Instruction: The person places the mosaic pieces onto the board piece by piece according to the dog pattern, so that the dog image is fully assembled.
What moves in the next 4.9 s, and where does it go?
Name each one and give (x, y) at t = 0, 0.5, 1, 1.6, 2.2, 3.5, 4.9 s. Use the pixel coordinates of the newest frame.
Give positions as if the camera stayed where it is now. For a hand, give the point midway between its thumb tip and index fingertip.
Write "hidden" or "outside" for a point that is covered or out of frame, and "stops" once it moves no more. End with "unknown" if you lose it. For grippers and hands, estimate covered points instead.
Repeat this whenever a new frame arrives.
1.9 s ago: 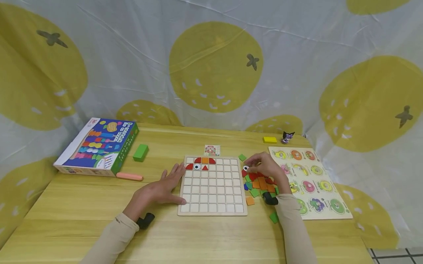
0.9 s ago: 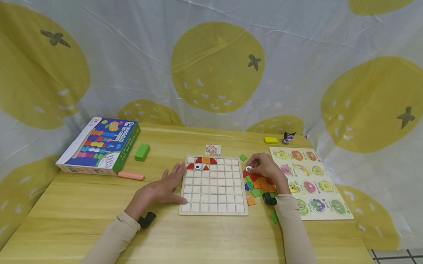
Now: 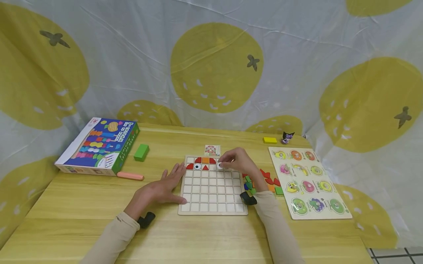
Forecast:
red quarter-circle piece: hidden hidden hidden hidden hidden (244, 167) (220, 167)
right hand: (215, 165) (208, 166) (208, 166) (213, 164) (242, 173) (239, 171) (217, 170)

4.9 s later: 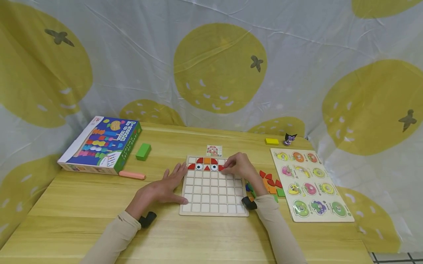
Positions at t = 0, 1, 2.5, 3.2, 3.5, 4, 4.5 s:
green square tile: hidden (251, 179) (251, 179) (214, 176) (199, 175) (191, 173) (190, 173)
right hand: (218, 171) (247, 174) (249, 181) (211, 175) (196, 173) (188, 172) (187, 170)

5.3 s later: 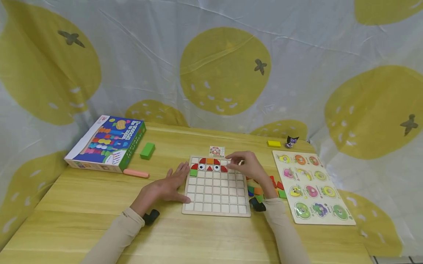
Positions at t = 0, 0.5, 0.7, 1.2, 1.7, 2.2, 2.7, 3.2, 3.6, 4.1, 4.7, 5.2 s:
red quarter-circle piece: (249, 176) (249, 176) (249, 176) (249, 177) (249, 176) (239, 171) (205, 174) stops
right hand: (222, 163) (244, 173) (244, 175) (245, 178) (246, 178) (234, 170) (201, 170) (198, 171) (197, 170) (191, 173) (208, 168) (249, 167)

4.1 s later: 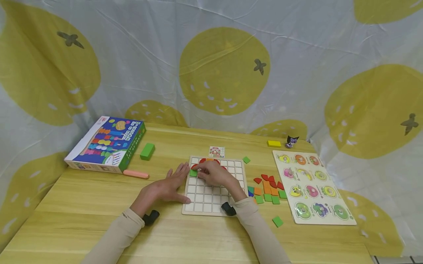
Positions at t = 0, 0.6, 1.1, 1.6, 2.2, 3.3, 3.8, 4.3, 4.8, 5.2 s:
red quarter-circle piece: (258, 180) (258, 180) (258, 180) (258, 180) (258, 180) (258, 180) (258, 179) (252, 175) (224, 177) (218, 176)
right hand: (191, 173) (207, 169) (248, 167) (245, 164) (209, 169) (233, 165) (253, 180) (247, 176) (219, 175) (212, 174)

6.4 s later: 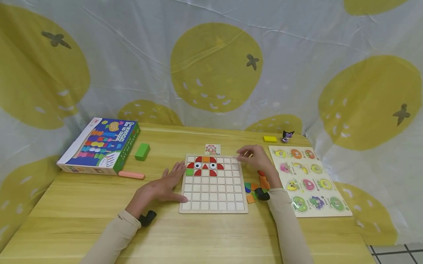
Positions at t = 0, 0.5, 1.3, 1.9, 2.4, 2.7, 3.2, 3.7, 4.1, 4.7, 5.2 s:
green square tile: (243, 156) (242, 156) (244, 159) (224, 171) (220, 173) stops
right hand: (232, 157) (237, 157) (240, 160) (220, 169) (217, 169) (216, 168) (211, 164) (239, 164) (256, 176) (257, 173) (257, 173)

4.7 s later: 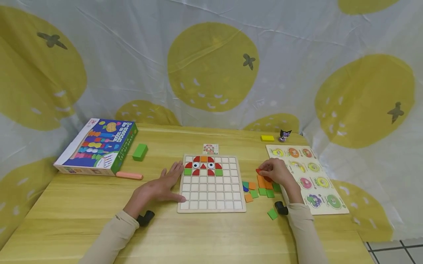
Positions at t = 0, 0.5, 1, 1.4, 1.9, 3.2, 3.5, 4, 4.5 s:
red quarter-circle piece: (258, 171) (259, 171) (228, 174) (209, 178) (191, 182) (186, 179) stops
right hand: (255, 172) (255, 172) (224, 174) (202, 177) (186, 180) (185, 179) (202, 176) (250, 170) (261, 174)

